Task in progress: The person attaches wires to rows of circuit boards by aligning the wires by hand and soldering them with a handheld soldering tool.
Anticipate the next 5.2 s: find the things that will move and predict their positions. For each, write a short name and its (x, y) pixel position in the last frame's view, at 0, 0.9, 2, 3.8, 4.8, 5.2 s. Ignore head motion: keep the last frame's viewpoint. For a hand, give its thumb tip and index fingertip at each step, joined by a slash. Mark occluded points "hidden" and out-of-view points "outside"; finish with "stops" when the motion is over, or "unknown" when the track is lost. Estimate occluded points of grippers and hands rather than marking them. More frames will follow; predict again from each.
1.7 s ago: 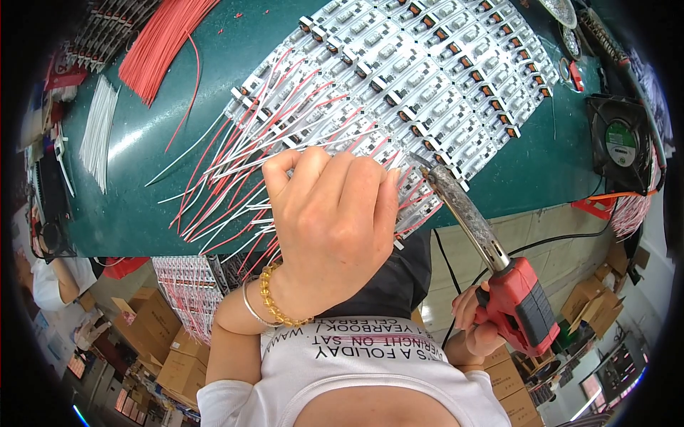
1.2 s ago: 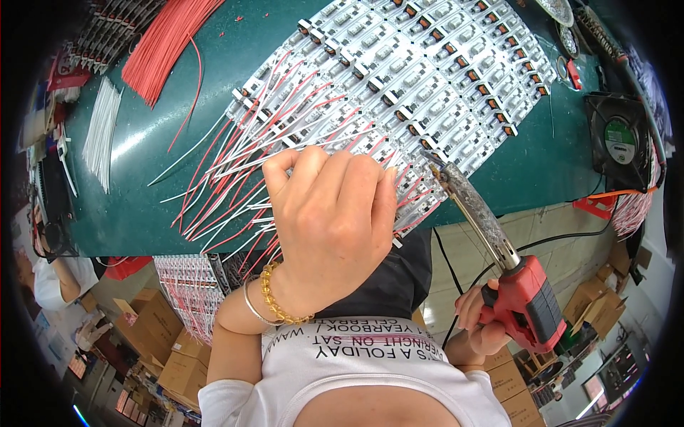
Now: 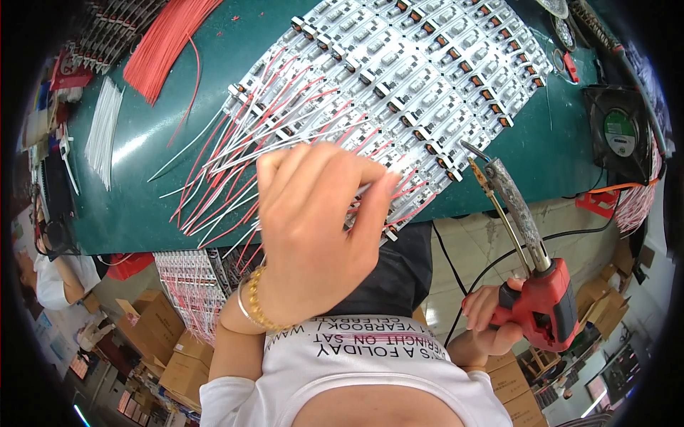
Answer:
red soldering gun: (543, 286) (514, 289) (511, 296) (523, 294) (518, 64) (512, 65)
small bunch of white wires: (267, 153) (272, 151) (281, 146) (273, 144) (288, 100) (286, 102)
left hand: (377, 187)/(372, 189) (382, 175)/(381, 178) (389, 200)/(386, 198) (378, 219)/(377, 216) (336, 12)/(320, 20) (335, 13)/(320, 21)
right hand: (514, 348)/(508, 263) (491, 347)/(486, 277) (489, 344)/(482, 306) (497, 348)/(492, 275) (542, 132)/(506, 100) (533, 135)/(502, 114)

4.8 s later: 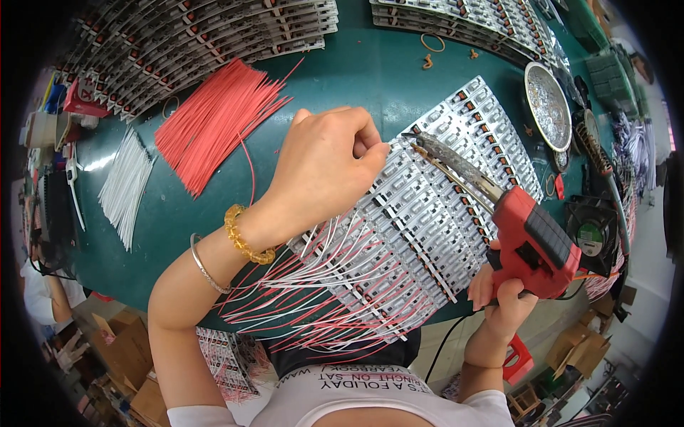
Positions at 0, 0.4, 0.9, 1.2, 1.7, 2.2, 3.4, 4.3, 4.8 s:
red soldering gun: (515, 217) (511, 215) (513, 218) (506, 213) (511, 214) (504, 208) (522, 219) (508, 206) (589, 237)
small bunch of white wires: (330, 227) (329, 230) (329, 227) (329, 225) (330, 221) (329, 217) hidden (330, 216) (326, 210)
right hand: (517, 285)/(499, 235) (511, 283)/(493, 245) (512, 288)/(498, 236) (507, 278)/(495, 235) (507, 284)/(497, 238) (503, 272)/(495, 232) (508, 284)/(504, 233) (503, 270)/(493, 241) (561, 305)/(568, 246)

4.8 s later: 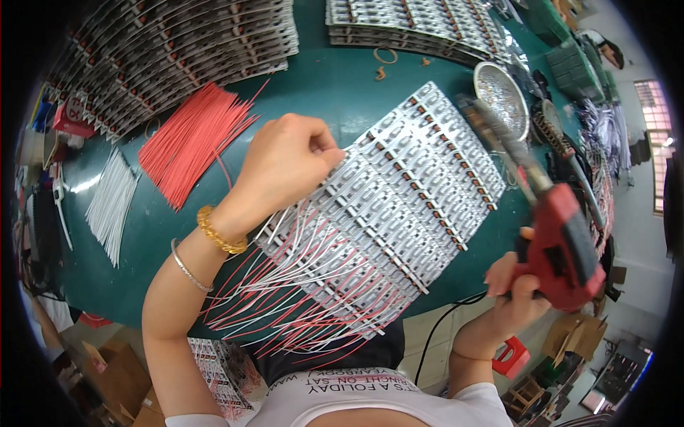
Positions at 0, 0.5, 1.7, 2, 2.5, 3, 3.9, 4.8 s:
red soldering gun: (552, 213) (562, 186) (477, 211) (486, 215) (468, 212) (474, 222) (500, 239) (509, 244)
small bunch of white wires: (296, 217) (302, 214) (301, 233) (300, 235) (309, 235) (311, 236) hidden hidden
left hand: (336, 157)/(327, 157) (335, 146)/(329, 144) (341, 150)/(331, 161) (349, 147)/(338, 147) (350, 158)/(338, 161) (351, 158)/(339, 162) (203, 179)/(193, 165) (116, 189)/(115, 190)
right hand: (531, 280)/(533, 227) (547, 228)/(538, 200) (473, 274)/(468, 228) (480, 281)/(473, 231) (472, 270)/(460, 241) (454, 282)/(466, 246) (489, 295)/(480, 245) (497, 294)/(485, 249)

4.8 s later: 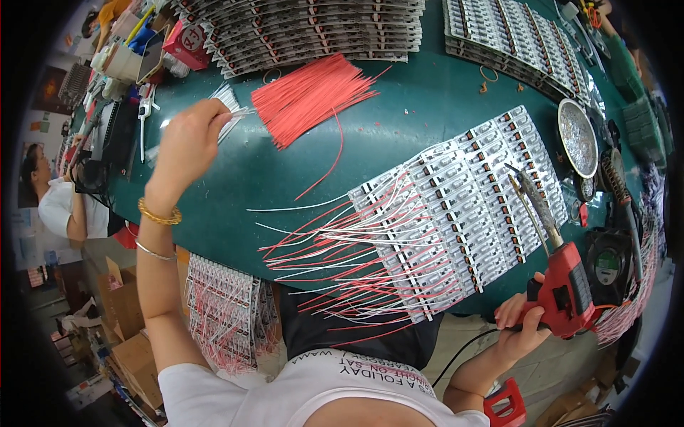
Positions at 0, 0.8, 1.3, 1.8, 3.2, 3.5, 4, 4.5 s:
red soldering gun: (562, 267) (571, 276) (565, 265) (544, 251) (541, 263) (540, 264) (550, 274) (547, 279)
thicker bunch of white wires: (231, 115) (269, 146) (416, 171) (415, 174) (418, 181) stops
left hand: (223, 114)/(221, 115) (281, 148)/(279, 142) (454, 162)/(445, 159) (448, 165)/(442, 163) (454, 174)/(450, 174) (456, 175)/(452, 174) (458, 179)/(456, 173) (456, 183)/(453, 181)
right hand: (542, 311)/(540, 270) (549, 319)/(546, 275) (545, 315)/(539, 268) (535, 304)/(526, 268) (529, 316)/(523, 278) (525, 313)/(520, 281) (533, 325)/(529, 281) (531, 330)/(526, 286)

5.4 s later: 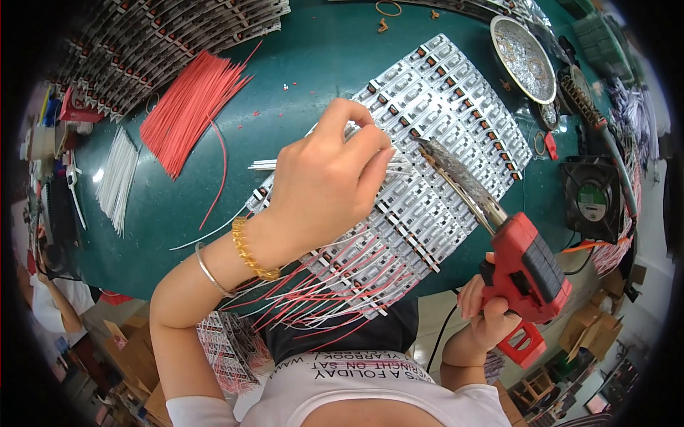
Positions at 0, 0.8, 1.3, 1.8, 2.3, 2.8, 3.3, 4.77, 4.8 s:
red soldering gun: (515, 240) (509, 246) (520, 258) (517, 260) (513, 256) (516, 262) (526, 271) (509, 264) (509, 264)
thicker bunch of white wires: (329, 165) (334, 170) (341, 179) (344, 184) (344, 180) (344, 178) (351, 189) stops
left hand: (378, 155)/(375, 152) (386, 163)/(379, 166) (388, 170)/(383, 168) (388, 177)/(385, 173) (390, 169)/(387, 170) (392, 169)/(387, 171) (396, 180)/(392, 177) (392, 186)/(385, 186) (392, 186)/(385, 186)
right hand: (500, 310)/(494, 246) (498, 310)/(488, 264) (504, 324)/(497, 259) (506, 325)/(497, 260) (503, 321)/(490, 269) (499, 325)/(493, 265) (511, 332)/(502, 269) (494, 325)/(490, 269) (494, 325)/(490, 269)

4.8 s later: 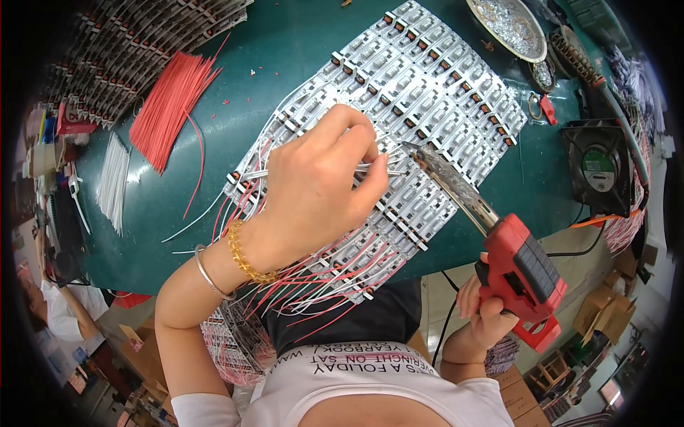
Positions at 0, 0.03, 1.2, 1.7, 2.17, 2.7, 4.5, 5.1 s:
red soldering gun: (510, 241) (509, 241) (533, 266) (514, 265) (523, 269) (532, 273) (527, 278) (521, 288)
thicker bunch of white wires: (323, 169) (323, 169) (325, 173) (314, 161) (313, 159) (322, 163) stops
left hand: (370, 160)/(361, 160) (370, 160)/(361, 160) (367, 168)/(359, 168) (392, 171)/(379, 174) (391, 169)/(379, 177) (391, 176)/(390, 173) (386, 180)/(395, 178) (413, 183)/(407, 184)
right hand: (494, 310)/(490, 248) (494, 310)/(490, 248) (512, 328)/(505, 258) (498, 332)/(487, 273) unknown

